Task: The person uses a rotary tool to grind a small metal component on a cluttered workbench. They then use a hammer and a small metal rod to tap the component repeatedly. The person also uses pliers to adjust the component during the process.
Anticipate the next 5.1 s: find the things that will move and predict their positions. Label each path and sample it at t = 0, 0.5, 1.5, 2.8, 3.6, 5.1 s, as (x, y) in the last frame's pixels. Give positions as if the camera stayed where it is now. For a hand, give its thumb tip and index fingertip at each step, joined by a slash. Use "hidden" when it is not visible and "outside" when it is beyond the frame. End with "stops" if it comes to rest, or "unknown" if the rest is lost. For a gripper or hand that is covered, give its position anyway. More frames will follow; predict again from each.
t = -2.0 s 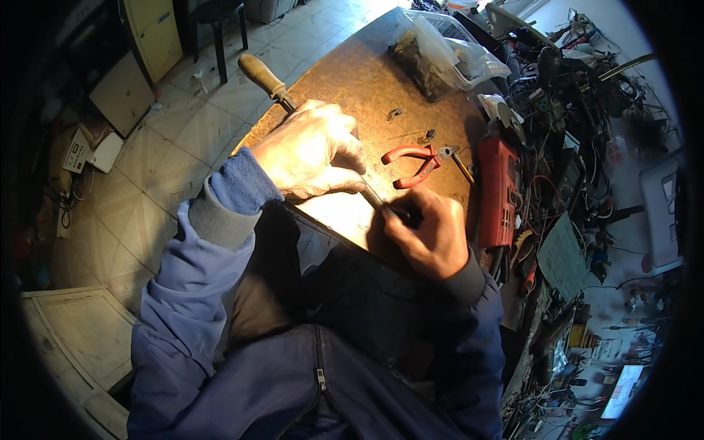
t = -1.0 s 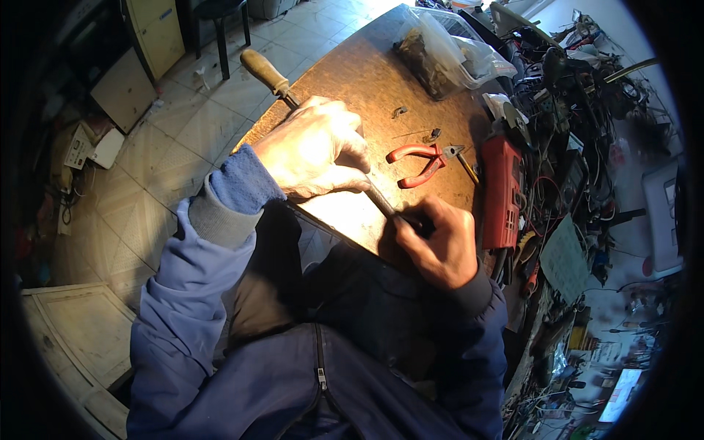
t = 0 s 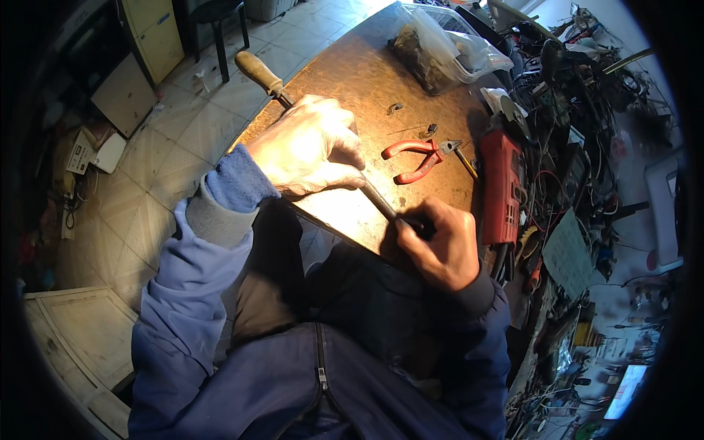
small dark metal component: (414, 223) (461, 209) (486, 224) (446, 195) (421, 230) (403, 208)
right hand: (401, 228)/(411, 224) (479, 204)/(459, 212) (497, 222)/(475, 242) (456, 206)/(439, 189) (412, 234)/(416, 224) (396, 212)/(402, 206)

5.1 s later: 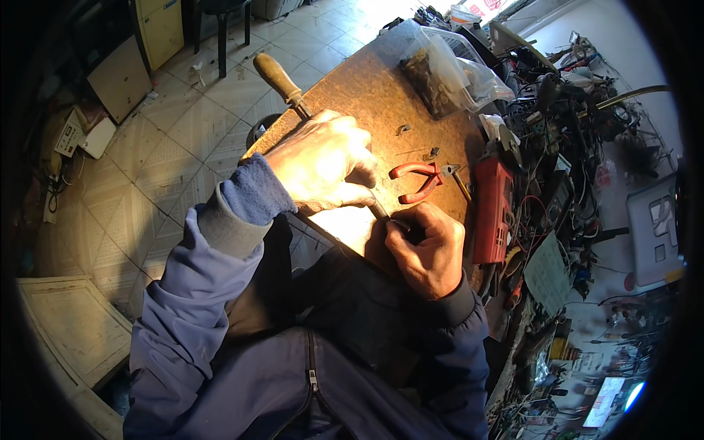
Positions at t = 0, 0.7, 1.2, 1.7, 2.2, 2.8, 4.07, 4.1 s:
metal file with wooden handle: (330, 143) (334, 149) (335, 147) (333, 146) (333, 147) (334, 147) (339, 156) (339, 156)
small dark metal component: (401, 225) (415, 249) (416, 251) (415, 245) (406, 235) (401, 226) (431, 195) (430, 194)
left hand: (365, 197)/(362, 181) (364, 205)/(361, 186) (367, 209)/(362, 187) (366, 206)/(360, 185) (366, 204)/(361, 184) (365, 205)/(361, 183) (404, 200)/(410, 169) (411, 201)/(418, 170)
right hand: (395, 229)/(400, 223) (401, 248)/(409, 243) (404, 249)/(409, 244) (400, 245)/(407, 243) (397, 239)/(403, 235) (393, 230)/(402, 228) (450, 185)/(417, 190) (449, 184)/(417, 188)

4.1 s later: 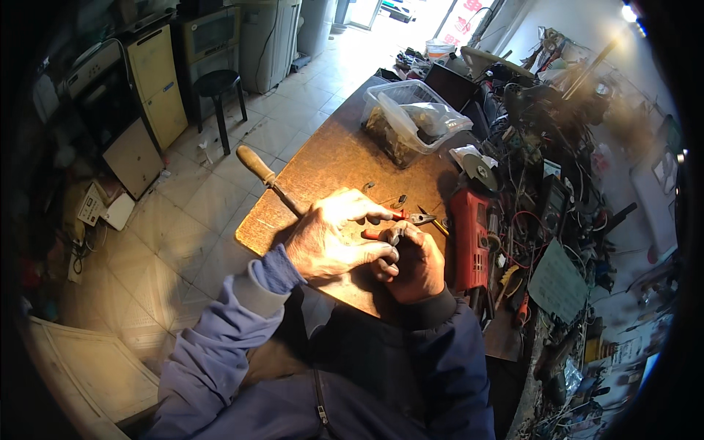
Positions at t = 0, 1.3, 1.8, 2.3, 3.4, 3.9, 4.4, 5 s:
small dark metal component: (396, 238) (378, 225) (377, 221) (377, 220) (376, 220) (382, 227) stops
left hand: (376, 247)/(378, 219) (377, 232)/(380, 221) (374, 228)/(374, 215) (372, 226)/(373, 212) (377, 228)/(378, 204) (379, 233)/(382, 221) stops
right hand: (412, 225)/(384, 235) (375, 233)/(372, 220) stops

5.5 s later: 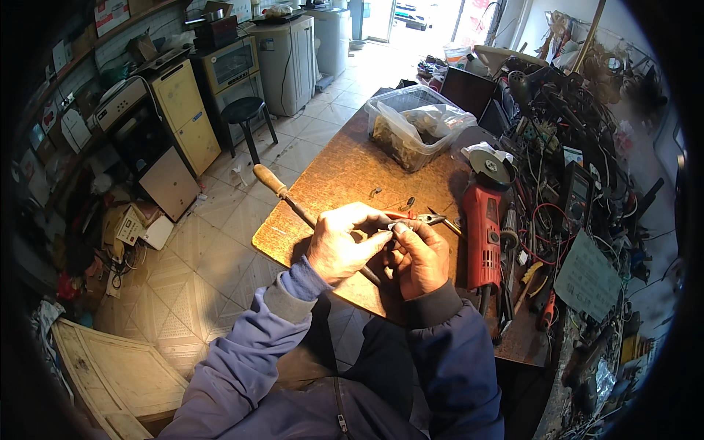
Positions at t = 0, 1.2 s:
small dark metal component: (392, 227) (377, 260)
left hand: (386, 234)/(385, 223) (334, 223)/(328, 217)
right hand: (399, 227)/(395, 224) (371, 263)/(376, 257)

